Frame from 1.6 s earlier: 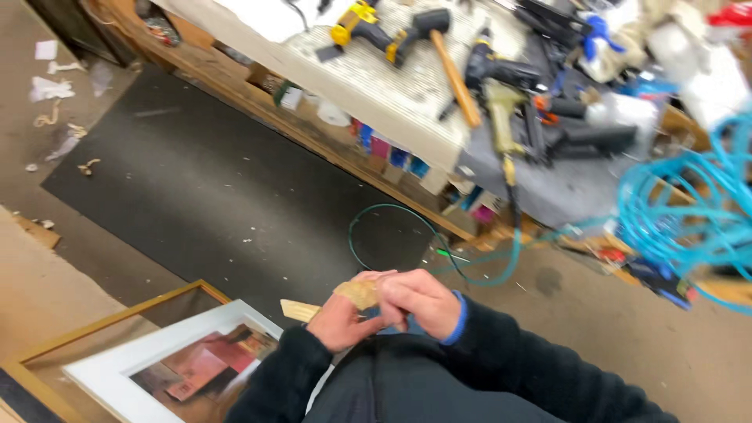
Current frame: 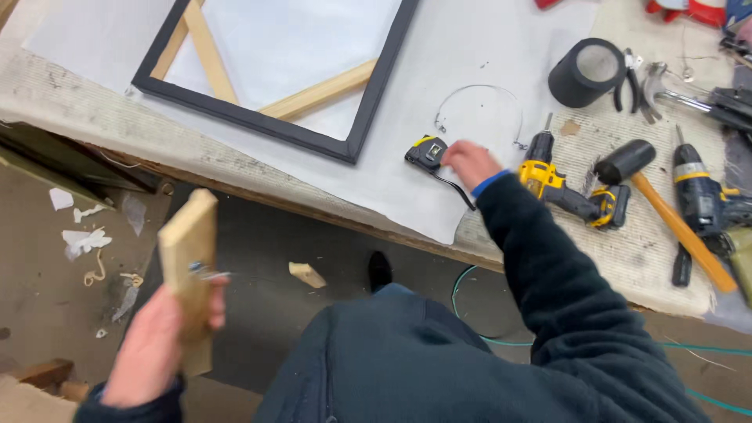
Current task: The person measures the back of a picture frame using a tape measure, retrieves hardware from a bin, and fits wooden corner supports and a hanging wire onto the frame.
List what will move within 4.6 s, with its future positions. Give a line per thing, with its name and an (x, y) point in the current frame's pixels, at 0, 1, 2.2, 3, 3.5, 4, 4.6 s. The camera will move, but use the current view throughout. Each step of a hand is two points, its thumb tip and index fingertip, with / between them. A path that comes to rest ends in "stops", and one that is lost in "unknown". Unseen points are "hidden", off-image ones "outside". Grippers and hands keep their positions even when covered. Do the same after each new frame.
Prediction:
mitred wooden bar with D-ring: (192, 282) hidden (133, 22) (126, 19) (159, 50) (216, 70) (221, 99)
mitred wooden bar with D-ring: (307, 275) (312, 123) outside (338, 34) (372, 115) (427, 120) (354, 113)
hanging wire joining two wooden bars: (217, 276) hidden (249, 27) (221, 70) (249, 84) (271, 102) (297, 122)
short hanging wire with metal end hangers: (482, 86) (482, 86) (482, 86) (482, 86) (482, 86) (482, 86) (446, 125)
left hand: (182, 299)/(225, 279) (41, 48)/(77, 68) outside/(159, 27) (137, 2)/(144, 28) (160, 41)/(176, 60) (221, 56)/(233, 71) (226, 79)/(238, 88)
right hand: (449, 164)/(441, 168) (293, 124)/(289, 144) (399, 55)/(407, 55) (365, 92)/(366, 86) (401, 170)/(406, 165) (436, 157)/(474, 159) (449, 122)/(450, 117)

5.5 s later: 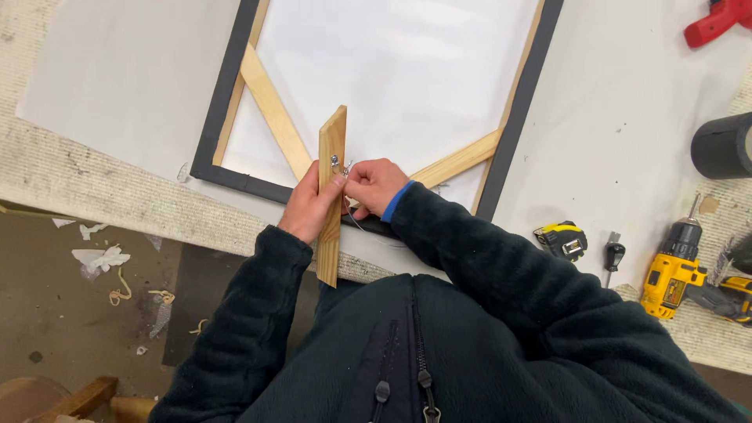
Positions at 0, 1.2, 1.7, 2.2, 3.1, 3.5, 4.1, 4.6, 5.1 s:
mitred wooden bar with D-ring: (331, 197) (323, 186) (326, 182) (324, 183) (341, 192) (329, 194) (316, 198) (321, 205) (327, 216)
hanging wire joining two wooden bars: hidden (408, 209) (405, 205) (404, 204) (412, 219) (407, 212) (403, 212) (407, 220) (412, 225)
short hanging wire with metal end hangers: (356, 221) (395, 236) (397, 240) (396, 233) (478, 196) (430, 218) (433, 205) (459, 173) (479, 175)
left hand: (342, 177)/(344, 168) (322, 160)/(336, 167) (320, 154)/(337, 162) (318, 154)/(336, 162) (339, 155)/(355, 171) (322, 154)/(343, 170) (306, 157)/(330, 171) (311, 162)/(335, 179) (319, 172)/(343, 190)
right hand: (342, 187)/(342, 191) (449, 169)/(456, 165) (470, 221)/(481, 220) (465, 197)/(472, 200) (601, 177)/(614, 202) (508, 251)/(513, 254) (522, 224)/(519, 228) (567, 154)/(564, 172) (587, 146)/(579, 170)

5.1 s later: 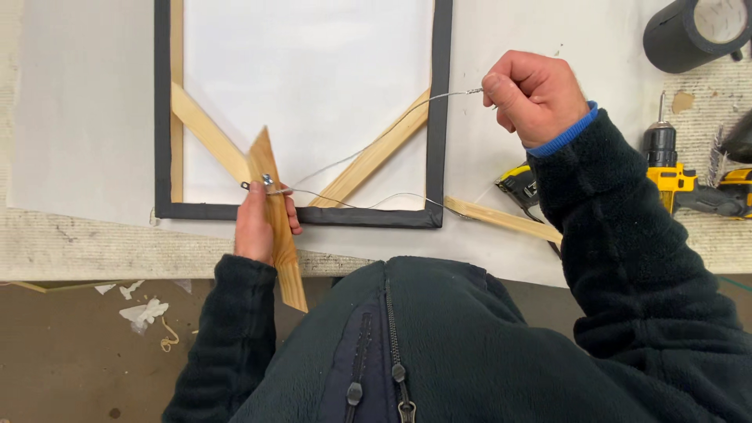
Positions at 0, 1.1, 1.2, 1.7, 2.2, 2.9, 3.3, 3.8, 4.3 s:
mitred wooden bar with D-ring: (277, 220) (273, 221) (272, 219) (270, 220) (273, 225) (270, 223) (270, 225) (269, 238) (282, 209)
hanging wire joining two wooden bars: (364, 207) (362, 206) (362, 206) (360, 207) (368, 206) (361, 206) (364, 207) (369, 203) (320, 215)
short hanging wire with metal end hangers: (376, 141) (371, 184) (375, 174) (607, 32) (608, 40) stops
left hand: (254, 181)/(288, 192) (249, 181)/(286, 196) (248, 182)/(285, 197) (262, 190)/(286, 194) (251, 189)/(285, 198) (249, 187)/(289, 197) (251, 183)/(289, 198) (270, 193)/(288, 201) (296, 218)/(274, 218)
right hand: (486, 79)/(490, 106) (467, 130)/(466, 147) (474, 116)/(474, 135) (638, 27)/(628, 54) (583, 119)/(591, 138) (541, 137)/(552, 145) (544, 140)/(552, 148) (545, 140)/(550, 142) (390, 157)/(397, 129)

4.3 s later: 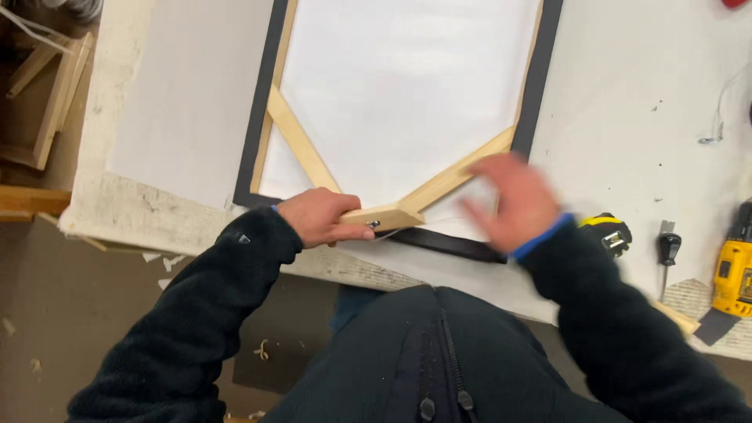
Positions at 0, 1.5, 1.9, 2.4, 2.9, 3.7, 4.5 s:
mitred wooden bar with D-ring: (358, 219) (332, 166) (322, 166) (325, 170) (297, 153) (389, 148) (289, 139)
hanging wire joining two wooden bars: (394, 231) (458, 228) (448, 216) (426, 221) (415, 215) (448, 234) (424, 225)
left hand: (372, 230)/(348, 226) (331, 188)/(353, 198) (334, 183)/(351, 186) (342, 191)/(342, 189) (328, 173)/(324, 176) (387, 160)/(408, 160) (320, 171)/(316, 161)
right hand: (474, 187)/(485, 161) (396, 207)/(412, 222) (387, 187)/(404, 201) (357, 210)/(365, 213) (340, 203)/(346, 202) (369, 209)/(377, 201) (365, 215)/(375, 206)

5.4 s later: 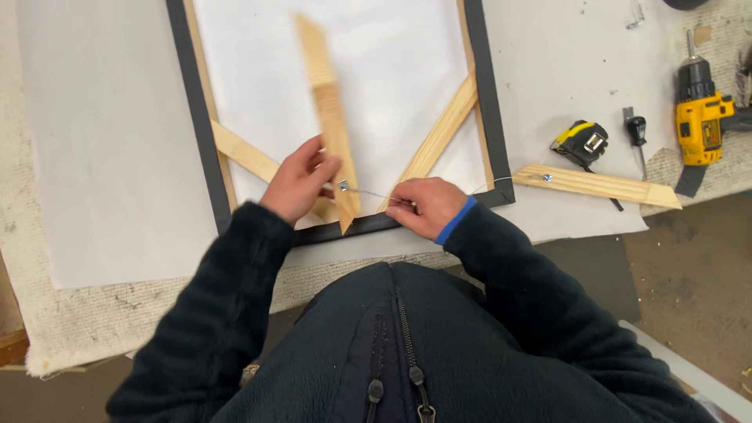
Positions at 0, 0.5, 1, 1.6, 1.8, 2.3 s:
mitred wooden bar with D-ring: (329, 123) (442, 136) (444, 138) (443, 139) (443, 136) (438, 123)
hanging wire joining two wooden bars: (447, 200) (480, 217) (485, 201) (486, 202) (485, 207) (493, 231)
left hand: (335, 157)/(330, 135) (422, 163)/(423, 147) (425, 165)/(424, 149) (422, 166)/(424, 151) (423, 165)/(423, 150) (420, 157)/(419, 140)
right hand: (389, 213)/(395, 210) (461, 212)/(462, 213) (462, 193)/(461, 195) (461, 194)/(462, 192) (465, 196)/(470, 188) (512, 171)/(519, 168)

